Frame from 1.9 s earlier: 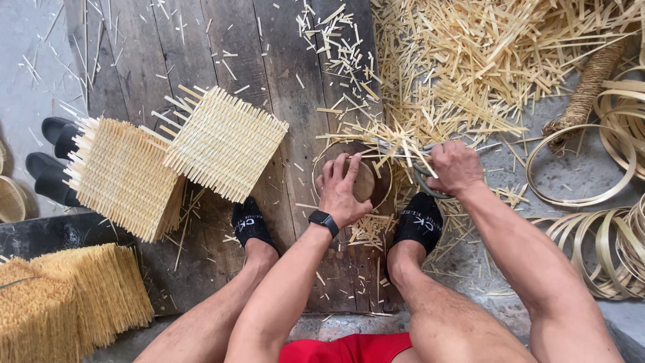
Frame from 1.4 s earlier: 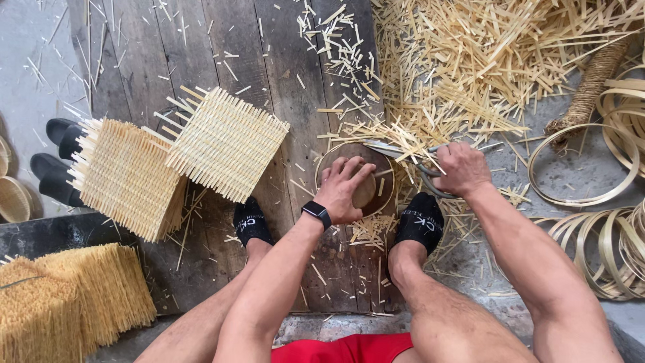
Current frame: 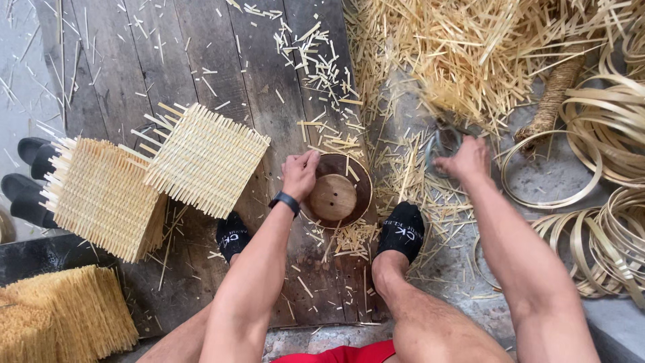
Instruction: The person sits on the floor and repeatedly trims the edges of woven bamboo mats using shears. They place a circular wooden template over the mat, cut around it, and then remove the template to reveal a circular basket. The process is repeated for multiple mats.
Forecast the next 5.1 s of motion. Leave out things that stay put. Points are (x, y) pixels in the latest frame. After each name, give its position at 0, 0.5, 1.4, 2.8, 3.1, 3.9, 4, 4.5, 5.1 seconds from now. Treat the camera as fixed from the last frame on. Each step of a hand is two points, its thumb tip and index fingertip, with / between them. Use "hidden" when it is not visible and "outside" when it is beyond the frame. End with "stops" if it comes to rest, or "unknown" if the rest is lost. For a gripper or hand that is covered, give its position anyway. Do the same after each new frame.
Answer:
round wooden template: (335, 192) (350, 202) (341, 185) (399, 183) (404, 179) (380, 172) hidden hidden hidden
round woven bamboo basket: (335, 190) (349, 199) (340, 187) (337, 197) (248, 30) hidden hidden hidden hidden
woven bamboo mat: (207, 159) (207, 159) (207, 159) (207, 159) (207, 159) (302, 155) (328, 177) (344, 177) (319, 189)
left hand: (317, 154)/(314, 150) (354, 159)/(348, 156) (314, 195)/(318, 193) (309, 190)/(312, 195) (278, 129)/(271, 127) (294, 205)/(316, 184) (317, 224)/(340, 204) (313, 187)/(292, 175) (289, 200)/(284, 196)
right hand: (436, 159)/(465, 142) (378, 184)/(380, 184) (376, 191)/(370, 190) (420, 195)/(399, 179) (425, 190)/(403, 181) (379, 182)/(381, 176) (387, 171)/(378, 176) (377, 174)/(385, 166) (352, 187)/(358, 179)

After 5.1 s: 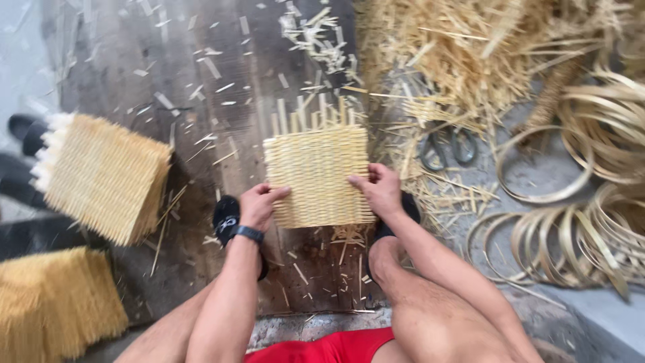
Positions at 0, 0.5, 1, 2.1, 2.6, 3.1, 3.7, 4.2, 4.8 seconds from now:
bamboo hoop: (544, 164) (544, 164) (537, 169) (378, 297) (313, 196) (313, 187) (322, 169) (320, 172) (324, 174)
left hand: (286, 189)/(281, 185) (264, 192)/(246, 184) (244, 183)/(228, 176) (315, 130)/(334, 190) (236, 138)/(255, 145) (262, 131)/(272, 151) (287, 163)/(282, 156) (288, 168)/(284, 163) (295, 167)/(289, 161)
right hand: (350, 177)/(356, 170) (510, 203)/(522, 191) (507, 201)/(511, 197) (355, 197)/(345, 189) (403, 116)/(379, 138) (382, 129)/(375, 147) (366, 157)/(368, 151) (364, 160)/(368, 156) (371, 163)/(376, 156)

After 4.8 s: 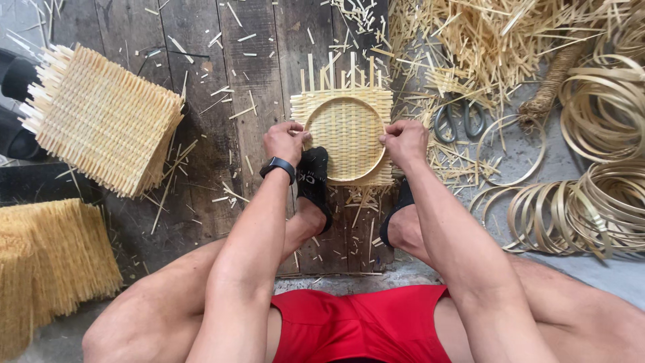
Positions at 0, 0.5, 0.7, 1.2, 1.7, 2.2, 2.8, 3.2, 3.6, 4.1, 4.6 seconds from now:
metal shears: (458, 113) (458, 113) (458, 113) (458, 113) (458, 113) (458, 113) (438, 114) (442, 146) (417, 169) (395, 136) (391, 133)
round wooden template: hidden hidden hidden hidden hidden (418, 186) (339, 134) (339, 129) (346, 132) (348, 136) (348, 142)
woven bamboo mat: (343, 136) (343, 132) (343, 133) (353, 123) (348, 135) (348, 130) (352, 122) (347, 115) (352, 120) (356, 124) (358, 131)
bamboo hoop: (344, 139) (342, 138) (340, 140) (350, 140) (346, 154) (340, 131) (340, 132) (335, 131) (342, 133) (346, 137) (347, 142)
left hand: (308, 135)/(301, 128) (305, 132)/(301, 129) (304, 133)/(297, 120) (341, 107)/(341, 102) (337, 108)/(337, 114) (343, 118)/(323, 101) (344, 152)/(322, 123) (359, 143)/(332, 104) (365, 139)/(320, 106) (369, 149)/(334, 110) (361, 167)/(351, 114)
right hand: (382, 136)/(388, 129) (380, 129)/(386, 124) (351, 150)/(366, 117) (327, 179)/(323, 144) (352, 110)/(351, 112) (465, 83)/(467, 96) (434, 130)/(459, 116) (440, 163)/(437, 160) (412, 181)/(430, 169) (407, 144)/(424, 138) (408, 137)/(419, 132)

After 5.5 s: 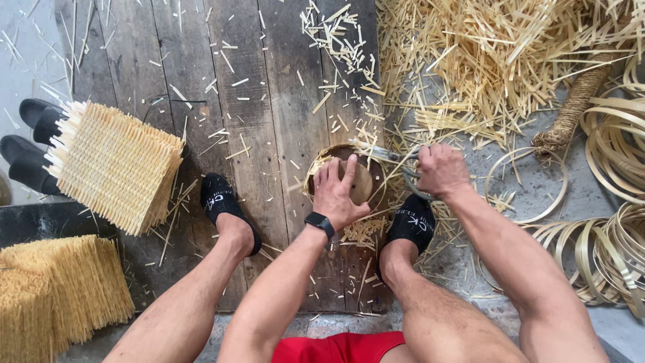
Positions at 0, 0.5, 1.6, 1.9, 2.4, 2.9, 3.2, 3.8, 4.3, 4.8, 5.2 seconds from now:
metal shears: (399, 161) (399, 160) (395, 166) (400, 164) (402, 159) (392, 157) (402, 159) (391, 163) (395, 172) (448, 118) (466, 123)
round wooden template: (348, 179) (342, 182) (342, 176) (345, 180) (346, 180) (351, 183) (349, 183) (350, 191) (349, 192) (346, 192) (349, 198)
woven bamboo mat: (347, 179) (341, 182) (341, 175) (343, 179) (345, 179) (349, 182) (347, 183) (347, 190) (346, 192) (345, 192) (352, 196)
bamboo hoop: (347, 179) (341, 182) (341, 176) (343, 180) (345, 180) (349, 182) (347, 183) (347, 190) (346, 192) (345, 192) (352, 196)
left hand: (363, 205)/(352, 153) (360, 209)/(353, 155) (366, 191)/(329, 153) (364, 200)/(336, 157) (370, 194)/(327, 157) (363, 203)/(340, 155) (355, 209)/(350, 158) (348, 217)/(368, 181) (347, 221)/(368, 188) (354, 202)/(359, 168) (353, 154)/(345, 155)
right hand: (423, 162)/(430, 160) (422, 158)/(425, 158) (406, 178)/(423, 164) (416, 167)/(429, 164) (417, 175)/(428, 157) (416, 169)/(425, 155) (422, 164)/(426, 155) (411, 164)/(418, 156) (410, 187)/(424, 168) (438, 143)/(474, 130) (384, 188)/(391, 181)

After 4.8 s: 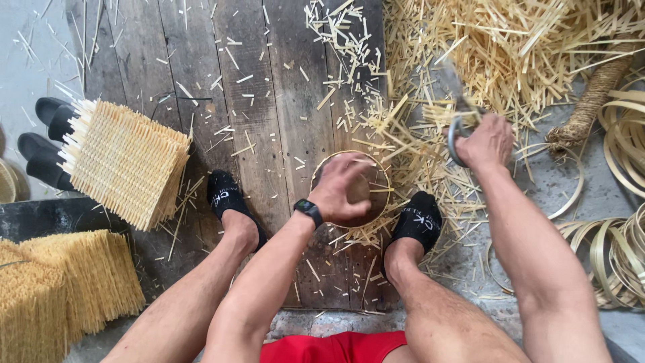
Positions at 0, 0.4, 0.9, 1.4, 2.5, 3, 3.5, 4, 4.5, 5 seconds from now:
metal shears: (459, 113) (472, 121) stops
round wooden template: (352, 190) (356, 196) (356, 191) (356, 190) (372, 174) (418, 175) (355, 164) (343, 161) (343, 161) hidden
woven bamboo mat: (351, 190) (358, 194) (357, 191) (358, 191) (341, 167) (247, 80) hidden hidden hidden hidden
bamboo hoop: (351, 190) (358, 194) (357, 191) (358, 191) (341, 167) (247, 80) hidden hidden hidden hidden
woven bamboo mat: (125, 164) (125, 164) (125, 164) (125, 164) (125, 164) (125, 164) (125, 164) (116, 144) (137, 140) (324, 160)
left hand: (359, 199)/(365, 165) (360, 151)/(352, 152) (326, 146)/(323, 146) (323, 178)/(321, 176) (312, 167)/(323, 155) (246, 126)/(250, 123) (325, 152)/(322, 148) (173, 172)/(156, 171) (189, 148)/(172, 137) (331, 208)/(349, 192)
right hand: (448, 139)/(486, 126) (391, 186)/(398, 178) (388, 187)/(396, 187) (391, 181)/(395, 181) (383, 180)/(379, 158) (446, 182)/(420, 175) (388, 160)/(381, 157) (391, 180)/(385, 178) (386, 179)/(381, 179) (387, 160)/(383, 157)

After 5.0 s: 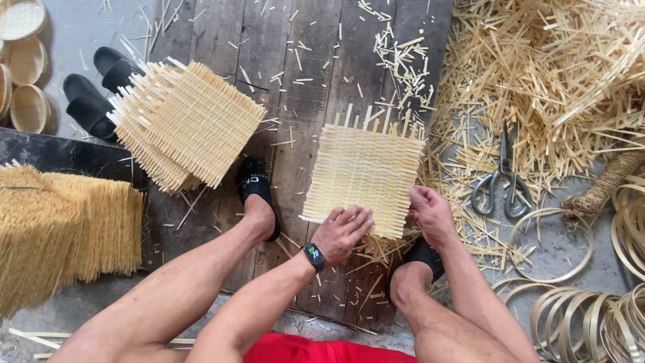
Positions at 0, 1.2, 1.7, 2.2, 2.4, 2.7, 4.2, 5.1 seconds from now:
bamboo hoop: (551, 245) (563, 238) (470, 339) (404, 306) (388, 179) (385, 215) (369, 189) (372, 190)
left hand: (350, 225)/(371, 215) (427, 248)/(449, 240) (486, 297)/(490, 215) (372, 158)/(376, 209) (325, 141)/(351, 152) (347, 148)/(351, 168) (333, 177)/(330, 172) (338, 178)/(333, 173)
right hand: (412, 195)/(408, 191) (543, 256)/(549, 255) (510, 266)/(503, 243) (382, 205)/(388, 197) (468, 160)/(449, 156) (461, 166)/(439, 179) (410, 188)/(414, 184) (413, 190)/(421, 184)

